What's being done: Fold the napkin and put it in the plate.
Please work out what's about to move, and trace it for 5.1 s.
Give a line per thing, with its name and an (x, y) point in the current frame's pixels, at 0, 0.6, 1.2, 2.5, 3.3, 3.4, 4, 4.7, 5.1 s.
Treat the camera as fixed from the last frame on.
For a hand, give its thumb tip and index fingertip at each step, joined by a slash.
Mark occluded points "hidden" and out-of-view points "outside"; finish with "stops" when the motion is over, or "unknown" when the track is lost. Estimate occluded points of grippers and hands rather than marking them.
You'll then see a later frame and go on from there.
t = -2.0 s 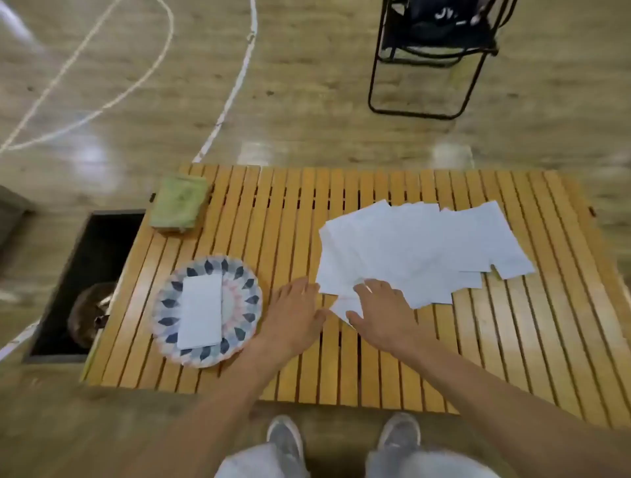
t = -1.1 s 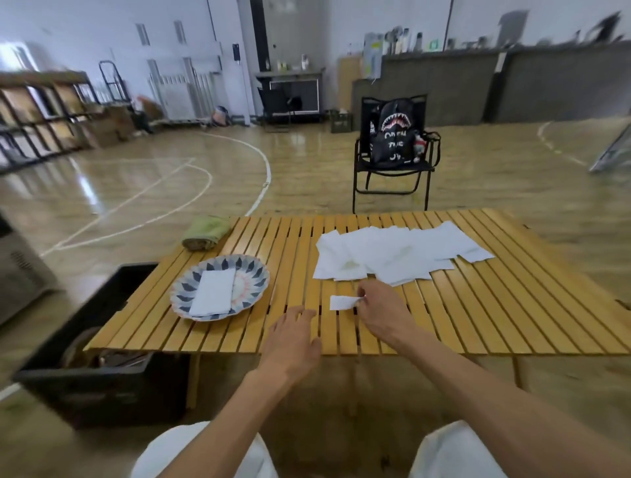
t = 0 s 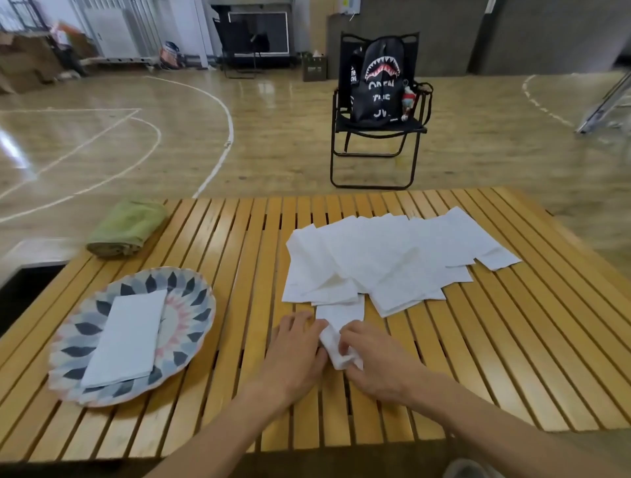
white paper napkin: (340, 330) (338, 356) (327, 346) outside (344, 382) (349, 392) (321, 416) stops
white paper napkin: hidden hidden hidden hidden hidden hidden (328, 278) (330, 269) (316, 287)
left hand: (323, 341)/(326, 317) (320, 374)/(321, 343) (326, 381)/(324, 358) (330, 402)/(325, 422) (314, 341)/(320, 324) (320, 348)/(328, 332) (315, 375)/(325, 350) (302, 392)/(316, 366) (286, 343)/(289, 332)
right hand: (341, 361)/(336, 352) (346, 369)/(342, 352) (336, 375)/(334, 348) (364, 416)/(361, 416) (362, 311)/(384, 324) (365, 300)/(378, 315) (373, 293)/(369, 294) (344, 266)/(347, 266) (334, 275)/(335, 280)

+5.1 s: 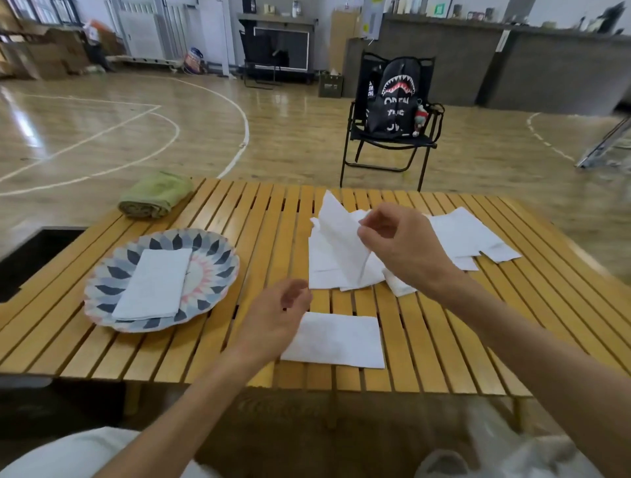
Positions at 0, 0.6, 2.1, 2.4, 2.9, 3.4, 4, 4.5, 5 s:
white paper napkin: (344, 237) (363, 296) (354, 323) (344, 324) stops
white paper napkin: hidden hidden hidden hidden hidden (387, 241) (378, 222) (383, 286) (351, 292)
left hand: (309, 290)/(311, 284) (301, 268)/(315, 283) (321, 344)/(332, 321) (322, 342)/(332, 319) (322, 340)/(333, 316) (326, 342)/(334, 318) (330, 327)/(334, 301) (357, 293)/(352, 267) (325, 272)/(333, 270)
right hand: (361, 227)/(362, 232) (366, 284)/(364, 283) (373, 311)/(371, 314) (348, 281)/(343, 272) (330, 275)/(329, 274) (370, 250)/(378, 243) (397, 210)/(397, 228) (418, 237)/(388, 238) (386, 272)/(389, 238)

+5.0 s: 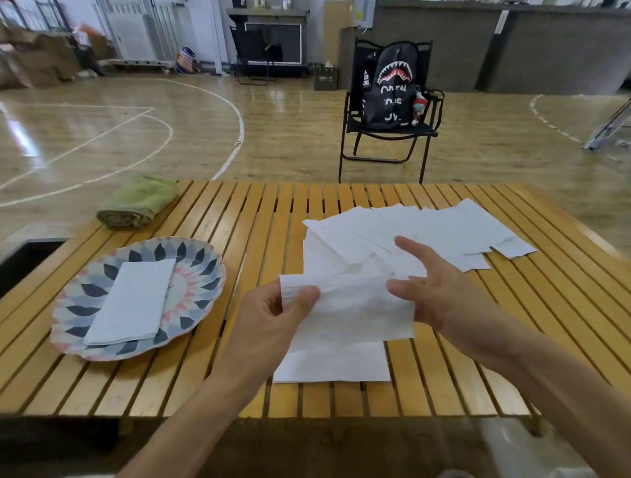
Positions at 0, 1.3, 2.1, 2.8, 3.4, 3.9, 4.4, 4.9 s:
white paper napkin: (347, 309) (338, 329) (337, 351) stops
white paper napkin: hidden hidden hidden (390, 229) (383, 215) (329, 259) (332, 282) (341, 328)
left hand: (315, 288)/(325, 284) (301, 302)/(279, 280) (299, 331)/(292, 298) (323, 343)/(331, 321) (326, 338)/(335, 314) (274, 244)/(313, 270) (300, 281)/(303, 268) (299, 316)/(301, 317)
right hand: (387, 283)/(389, 241) (374, 304)/(376, 301) (365, 328)/(367, 312) (420, 233)/(428, 238) (410, 210)/(411, 211) (377, 284)/(378, 279) (385, 275)/(376, 265) (382, 308)/(382, 290)

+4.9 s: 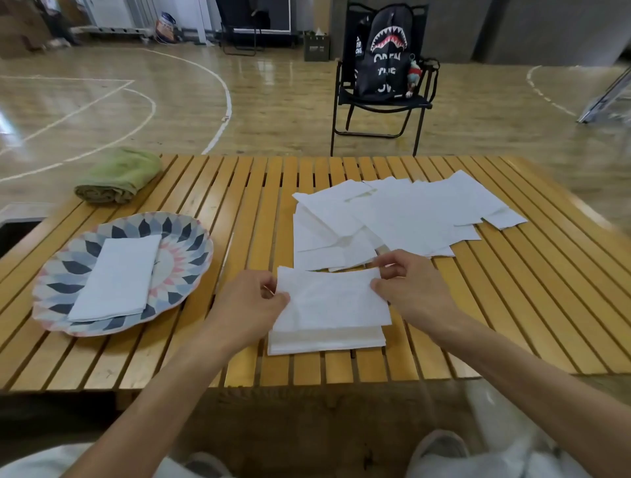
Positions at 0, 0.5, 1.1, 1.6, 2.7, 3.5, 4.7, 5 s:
white paper napkin: (331, 299) (325, 320) (342, 318) (341, 323) (341, 323) (341, 323) (341, 323) hidden
white paper napkin: (399, 222) (399, 222) (399, 222) (396, 222) (378, 234) (339, 264) (341, 292) (337, 313)
left hand: (289, 288)/(291, 289) (282, 308)/(275, 313) (319, 315)/(325, 292) (324, 312)/(332, 288) (339, 268)/(306, 221) (308, 252)/(302, 232) (305, 271)/(295, 245) (304, 293)/(297, 267)
right hand: (372, 278)/(372, 261) (358, 304)/(356, 280) (368, 293)/(360, 282) (420, 235)/(426, 238) (425, 192)/(396, 207) (377, 251)/(371, 233) (372, 277)/(365, 273) (367, 294)/(370, 285)

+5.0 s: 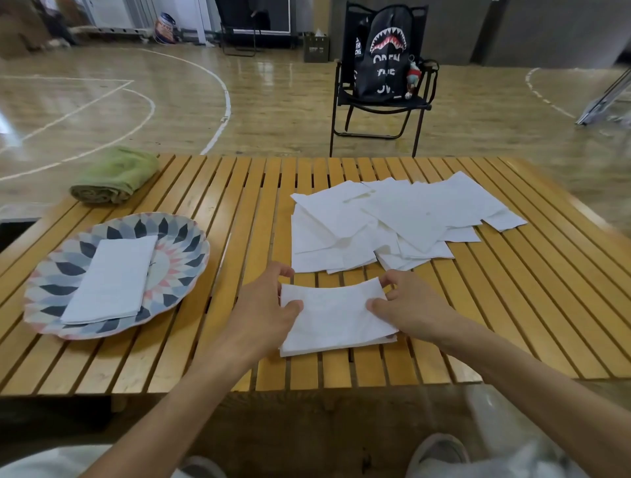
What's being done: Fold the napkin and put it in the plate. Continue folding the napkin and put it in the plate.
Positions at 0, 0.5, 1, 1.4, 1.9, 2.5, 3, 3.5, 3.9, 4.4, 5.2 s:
white paper napkin: (335, 315) (339, 319) (344, 338) (336, 316) (312, 276) (144, 245) (112, 271) (131, 273) (142, 273) (138, 273) (133, 274)
left hand: (302, 295)/(294, 269) (307, 308)/(316, 277) (318, 327)/(329, 297) (328, 290)/(332, 293) (297, 272)/(301, 250) (123, 240)/(118, 226) (86, 263)/(79, 253) (103, 262)/(96, 248) (120, 270)/(127, 234) (119, 279)/(125, 235) (373, 229)/(378, 213)
right hand: (365, 297)/(369, 287) (364, 299)/(372, 267) (361, 321)/(362, 310) (350, 287)/(345, 257) (313, 287)/(304, 261) (169, 241)/(165, 237) (136, 260)/(142, 260) (149, 258)/(157, 244) (146, 265)/(153, 238) (155, 261)/(165, 247) (409, 238)/(419, 231)

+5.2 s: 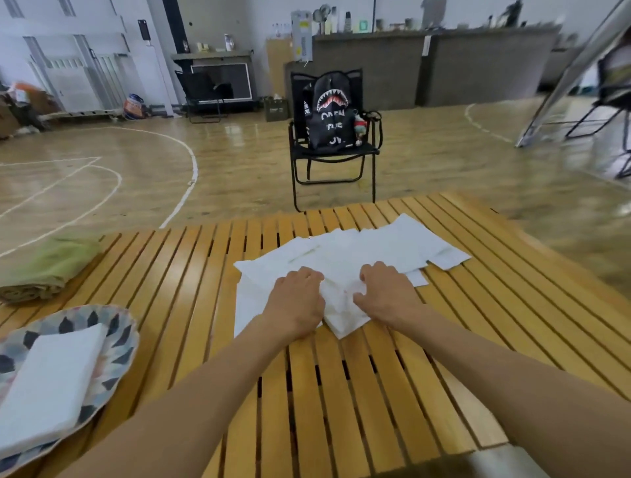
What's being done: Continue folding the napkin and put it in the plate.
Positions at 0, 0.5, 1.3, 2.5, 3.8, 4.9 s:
white paper napkin: (338, 288) (335, 293) (233, 447) (221, 460) stops
white paper napkin: hidden hidden hidden (350, 266) (296, 353) (284, 393)
left hand: (316, 290)/(321, 271) (313, 288)/(312, 262) (247, 385)/(245, 377) (267, 405)/(277, 368) (240, 342)/(243, 334) (236, 393)/(224, 419)
right hand: (355, 292)/(365, 282) (359, 271)/(359, 279) (321, 346)/(312, 343) (353, 281)/(354, 273) (314, 335)/(312, 344) (316, 369)/(322, 352)

